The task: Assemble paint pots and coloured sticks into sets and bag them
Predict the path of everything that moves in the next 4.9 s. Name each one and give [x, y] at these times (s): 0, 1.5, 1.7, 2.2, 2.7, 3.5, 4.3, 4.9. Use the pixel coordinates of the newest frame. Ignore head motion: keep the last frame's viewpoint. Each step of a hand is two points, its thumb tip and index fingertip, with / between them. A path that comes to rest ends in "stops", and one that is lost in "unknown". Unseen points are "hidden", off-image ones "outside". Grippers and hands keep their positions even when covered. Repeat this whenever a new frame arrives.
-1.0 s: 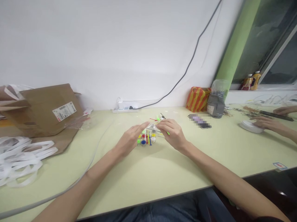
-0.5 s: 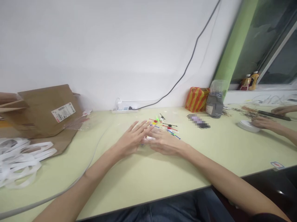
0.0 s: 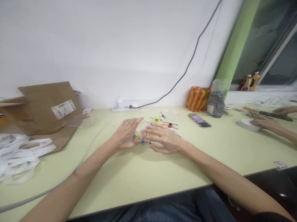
clear plastic bag: [142, 134] [137, 123] [136, 121] [127, 118] [125, 118] [121, 118] [122, 121] [122, 112]
black paint pot with stick: hidden [136, 125] [131, 127] [123, 124] [123, 124] [119, 123] [122, 119] [125, 116]
red paint pot with stick: [170, 125] [170, 125] [170, 125] [170, 126] [138, 110] hidden hidden [119, 116]
white paint pot with stick: hidden hidden hidden hidden hidden [176, 128] [147, 117] [120, 106]
left hand: [139, 136]/[144, 119] [136, 130]/[135, 114] [132, 129]/[131, 113] [125, 124]/[121, 110] [126, 125]/[121, 110] [124, 124]/[115, 111] [124, 126]/[120, 112] [123, 120]/[122, 109]
right hand: [151, 145]/[142, 138] [148, 122]/[142, 121] [164, 113]/[159, 114] [174, 129]/[176, 130] [144, 108]/[143, 110] [177, 131]/[177, 132] unknown

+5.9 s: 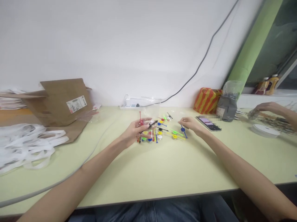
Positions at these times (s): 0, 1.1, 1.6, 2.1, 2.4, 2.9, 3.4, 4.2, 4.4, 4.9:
clear plastic bag: [148, 115] [149, 115] [151, 119] [150, 115] [153, 117] [154, 121] [142, 112] [148, 116] [150, 117] [148, 115]
black paint pot with stick: [151, 125] [152, 126] [153, 128] [151, 127] [153, 128] [155, 130] [145, 120] [149, 125] stops
blue paint pot with stick: [183, 129] [148, 122] [149, 125] [149, 123] [151, 124] [152, 126] [141, 118] [147, 122] [148, 124] [146, 121]
green paint pot with stick: [175, 133] [175, 132] [161, 88] [146, 120] [148, 120] [149, 121] [138, 114] [144, 118] [145, 120] [143, 119]
yellow paint pot with stick: [175, 137] [175, 137] [175, 137] [175, 137] [177, 129] [169, 124] [162, 120] [160, 102] [162, 92] [149, 119]
left hand: [150, 126]/[152, 119] [154, 131]/[152, 118] [155, 133]/[154, 120] [155, 132]/[153, 118] [155, 133]/[155, 120] [156, 134]/[156, 122] [149, 124]/[144, 114] [153, 129]/[150, 117] [154, 131]/[152, 119] [152, 127]/[151, 117]
right hand: [177, 122]/[181, 125] [173, 130]/[174, 130] [163, 89]/[163, 90] [170, 122]/[171, 122] [178, 132]/[180, 130] [165, 96]/[166, 102] [162, 125]/[163, 122] [159, 103]/[160, 105] [161, 91]/[162, 95] [157, 92]/[152, 96]

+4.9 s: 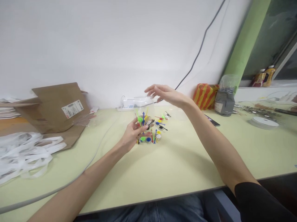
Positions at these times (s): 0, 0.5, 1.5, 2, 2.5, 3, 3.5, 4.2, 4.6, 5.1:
clear plastic bag: [145, 116] [150, 124] [158, 141] [154, 148] [160, 144] [156, 146] [171, 129] [148, 116] [128, 121] [127, 121]
black paint pot with stick: [148, 126] [152, 134] [162, 152] [156, 158] [164, 153] [159, 156] [177, 138] hidden hidden hidden
red paint pot with stick: hidden hidden [154, 148] [148, 152] [155, 150] [150, 151] [168, 132] hidden hidden hidden
blue paint pot with stick: [143, 122] [151, 127] [159, 146] [155, 143] [160, 143] [156, 146] hidden hidden hidden hidden
green paint pot with stick: [140, 120] [145, 126] [155, 142] [150, 146] [156, 143] [151, 144] [168, 126] hidden hidden hidden
yellow paint pot with stick: [146, 120] [155, 124] [163, 146] [157, 152] [164, 147] [160, 149] hidden hidden hidden hidden
left hand: [150, 127]/[148, 118] [155, 131]/[155, 122] [150, 124]/[152, 131] [148, 124]/[149, 123] [152, 127]/[150, 130] [151, 125]/[148, 131] [130, 118]/[132, 122] [115, 116]/[116, 114] [119, 115]/[118, 113] [139, 120]/[141, 122]
right hand: [152, 92]/[147, 96] [155, 106]/[157, 103] [169, 121]/[167, 120] [160, 128]/[161, 130] [164, 122]/[167, 125] [162, 126]/[160, 130] [173, 112]/[173, 118] [154, 106]/[153, 108] [135, 110]/[136, 110] [159, 117]/[151, 108]

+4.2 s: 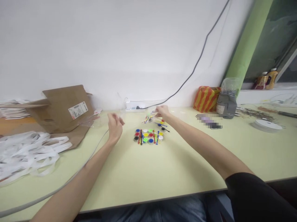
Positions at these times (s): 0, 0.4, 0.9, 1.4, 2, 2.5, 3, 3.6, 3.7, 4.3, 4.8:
clear plastic bag: [150, 117] [131, 122] stops
clear plastic bag: hidden hidden hidden [152, 128] [155, 133] [147, 124] [143, 120] [139, 118] [139, 119] [140, 120] [142, 121]
black paint pot with stick: [163, 128] [163, 128] [163, 128] hidden hidden [164, 128] [162, 104] [140, 131] [140, 131] [141, 132] [142, 133]
blue paint pot with stick: [160, 125] [160, 125] [160, 125] [160, 125] [160, 125] [160, 125] [160, 125] [160, 125] [160, 125] [160, 125] [153, 97]
left hand: [119, 117]/[120, 116] [122, 116]/[122, 114] [142, 121]/[144, 123] [145, 128]/[152, 122] [148, 136]/[158, 121] [144, 131]/[147, 114] [143, 127]/[140, 111] [146, 123]/[139, 112] [146, 123]/[139, 112] [148, 125]/[143, 114] [148, 126]/[144, 115]
right hand: [156, 107]/[155, 109] [137, 111]/[139, 112] [161, 118]/[154, 110] [160, 131]/[159, 133] [156, 141]/[146, 141] [168, 130]/[170, 132] [172, 105]/[170, 107] [164, 124]/[165, 124] [166, 128]/[167, 127] [166, 127]/[165, 126] [159, 94]/[159, 98]

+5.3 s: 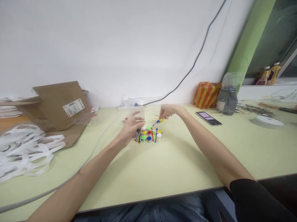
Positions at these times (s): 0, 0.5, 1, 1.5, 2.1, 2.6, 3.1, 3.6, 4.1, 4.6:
clear plastic bag: [138, 117] [136, 116] [137, 115] [137, 114] [137, 114] [137, 114] [144, 123] stops
black paint pot with stick: [139, 130] [139, 129] [139, 129] [139, 129] [139, 129] [140, 130] [143, 137] stops
blue paint pot with stick: [158, 122] [161, 127] [161, 127] [161, 127] [161, 127] [161, 127] [161, 127] [161, 127] [161, 127] [164, 125]
yellow paint pot with stick: [161, 120] [161, 120] [161, 120] [160, 119] [160, 118] [161, 108] [154, 100] [144, 130] stops
left hand: [145, 123]/[141, 112] [144, 121]/[141, 111] [143, 120]/[141, 112] [140, 116]/[141, 112] [141, 117]/[141, 112] [142, 117]/[142, 112] [146, 122]/[151, 117] [146, 122]/[153, 117] [142, 118]/[151, 116] [143, 119]/[151, 116]
right hand: [162, 120]/[162, 120] [164, 127]/[165, 125] [163, 124]/[163, 122] [159, 130]/[161, 126] [159, 123]/[160, 122] [164, 111]/[164, 112] [155, 96]/[157, 98] [159, 109]/[161, 109] [159, 125]/[163, 124] [160, 129]/[160, 126]

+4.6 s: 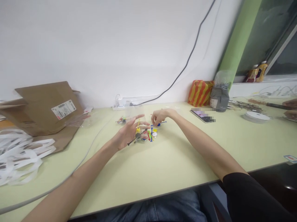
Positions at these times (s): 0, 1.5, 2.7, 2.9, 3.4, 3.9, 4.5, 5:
blue paint pot with stick: [159, 124] [142, 127] stops
red paint pot with stick: [157, 117] [157, 117] [156, 115] [153, 101] [137, 134] [137, 136] stops
green paint pot with stick: [159, 115] [159, 115] [159, 115] [159, 115] [159, 115] [157, 108] [139, 122] [139, 126]
black paint pot with stick: hidden [165, 112] [156, 127] stops
left hand: [137, 119]/[145, 116] [141, 124]/[147, 117] stops
right hand: [156, 128]/[155, 125] [166, 115]/[168, 116] [156, 116]/[157, 116] [152, 102]/[154, 103] [143, 96]/[144, 98] [157, 109]/[158, 108] [142, 97]/[139, 97] [160, 110]/[160, 109]

